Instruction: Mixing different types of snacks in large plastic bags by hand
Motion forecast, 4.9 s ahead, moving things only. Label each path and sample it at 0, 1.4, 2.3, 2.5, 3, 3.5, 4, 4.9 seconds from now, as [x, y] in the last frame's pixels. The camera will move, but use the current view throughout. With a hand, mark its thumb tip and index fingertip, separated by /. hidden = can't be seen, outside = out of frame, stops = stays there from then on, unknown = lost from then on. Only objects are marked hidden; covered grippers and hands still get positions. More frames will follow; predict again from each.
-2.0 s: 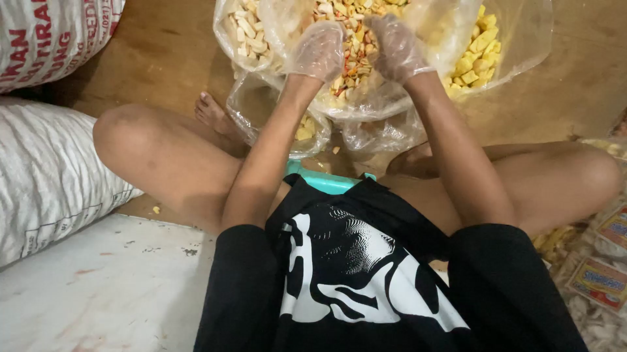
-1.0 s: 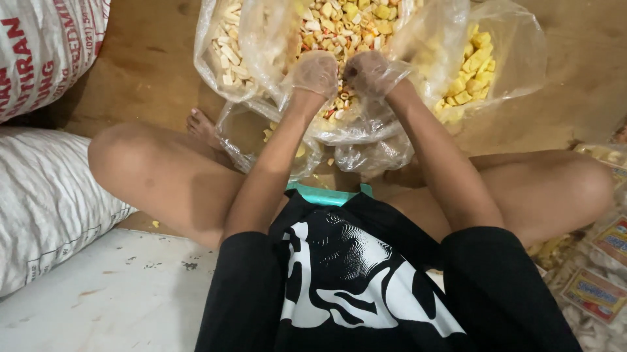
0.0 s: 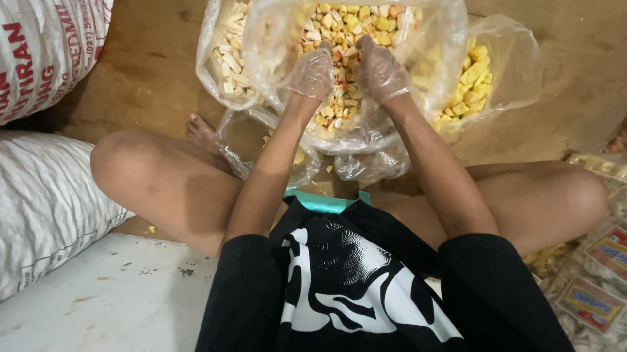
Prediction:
left hand: [299, 64]/[324, 45] [330, 61]/[338, 60] [385, 172]/[384, 172] [379, 170]/[377, 173] [383, 157]/[381, 161] [382, 143]/[386, 152] [319, 120]/[327, 111] [322, 104]/[324, 98]
right hand: [354, 60]/[355, 45] [352, 41]/[345, 46] [391, 177]/[395, 171] [393, 179]/[390, 173] [408, 170]/[397, 168] [387, 151]/[383, 144] [346, 101]/[341, 97] [321, 121]/[326, 105]

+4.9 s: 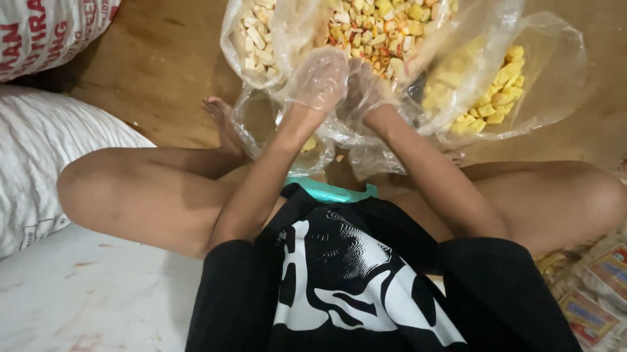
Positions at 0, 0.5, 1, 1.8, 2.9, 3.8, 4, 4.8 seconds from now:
left hand: [346, 84]/[349, 78] [339, 81]/[336, 93] [355, 84]/[353, 102] [320, 43]/[325, 35] outside [347, 44]/[353, 51] [361, 69]/[361, 87] [343, 59]/[348, 73]
right hand: [341, 104]/[347, 88] [355, 87]/[355, 90] [368, 84]/[363, 92] [331, 56]/[323, 45] outside [384, 66]/[386, 44] [366, 94]/[367, 68] [354, 84]/[353, 62]

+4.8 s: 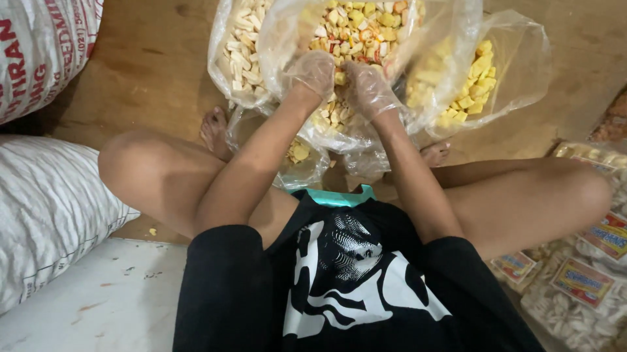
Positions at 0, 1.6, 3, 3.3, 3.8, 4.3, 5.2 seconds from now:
handful of yellow snack cubes: hidden hidden [427, 64] [471, 63] [545, 29] [543, 41] hidden
left hand: [326, 68]/[333, 81] [315, 27]/[327, 37] [427, 72]/[431, 50] [448, 77]/[458, 60] [538, 47]/[558, 24] [545, 49]/[554, 30] [464, 42]/[466, 32]
right hand: [341, 91]/[337, 71] [356, 83]/[353, 73] [487, 86]/[497, 64] [466, 84]/[477, 62] [530, 74]/[540, 53] [535, 81]/[542, 61] [496, 58]/[500, 45]

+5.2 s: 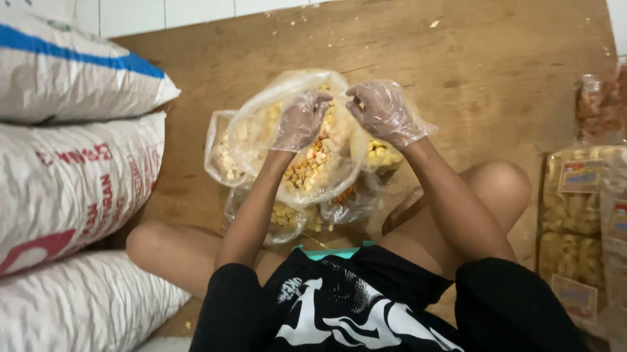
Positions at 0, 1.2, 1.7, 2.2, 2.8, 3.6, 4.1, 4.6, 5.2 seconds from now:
left hand: [327, 103]/[331, 99] [291, 151]/[297, 157] [296, 147]/[303, 152] [302, 150]/[303, 149] [294, 148]/[297, 143] [293, 145]/[294, 140] [294, 146]/[294, 140] [288, 139]/[288, 131] [310, 141]/[309, 128]
right hand: [352, 105]/[350, 98] [318, 152]/[305, 154] [316, 150]/[314, 156] [322, 133]/[318, 137] [308, 132]/[306, 135] [304, 147]/[300, 145] [311, 149]/[310, 144] [300, 130]/[301, 136] [318, 127]/[317, 130]

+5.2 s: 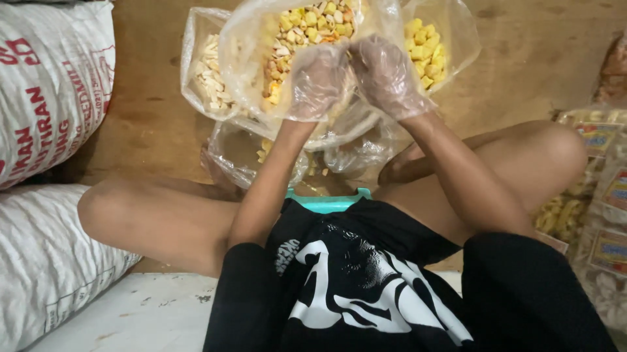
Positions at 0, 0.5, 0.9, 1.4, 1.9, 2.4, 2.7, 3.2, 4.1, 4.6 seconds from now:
left hand: [344, 70]/[344, 51] [394, 121]/[389, 131] [407, 121]/[408, 111] [404, 100]/[408, 93] [411, 85]/[412, 74] [346, 66]/[357, 67] [314, 55]/[317, 64] [285, 65]/[288, 72] [296, 86]/[299, 87] [297, 83]/[279, 60]
right hand: [355, 51]/[353, 55] [406, 125]/[406, 130] [428, 114]/[420, 108] [427, 73]/[421, 70] [430, 66]/[427, 68] [362, 46]/[355, 50] [330, 58]/[316, 41] [307, 71]/[292, 61] [309, 102]/[306, 97] [308, 99]/[304, 99]

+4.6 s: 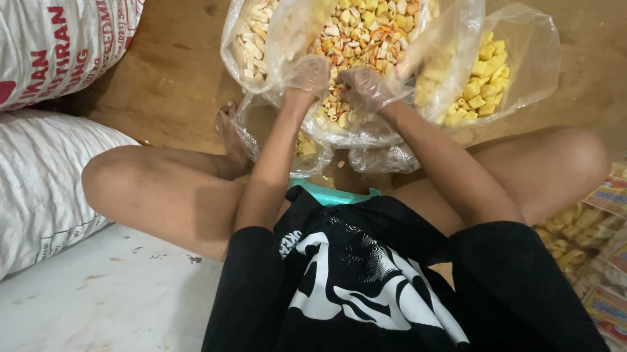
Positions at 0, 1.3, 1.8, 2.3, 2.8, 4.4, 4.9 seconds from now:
red-orange striped snack pieces: hidden [363, 60] [385, 79] [420, 154] hidden hidden hidden
left hand: [333, 70]/[320, 40] [343, 68]/[337, 54] [373, 86]/[369, 85] [411, 149]/[407, 147] [406, 135]/[402, 142] [332, 86]/[341, 84] [345, 77]/[348, 72]
right hand: [339, 89]/[335, 87] [356, 58]/[352, 51] [380, 84]/[379, 75] [416, 161]/[418, 163] [435, 161]/[407, 145] [378, 56]/[369, 55] [373, 75]/[366, 75]

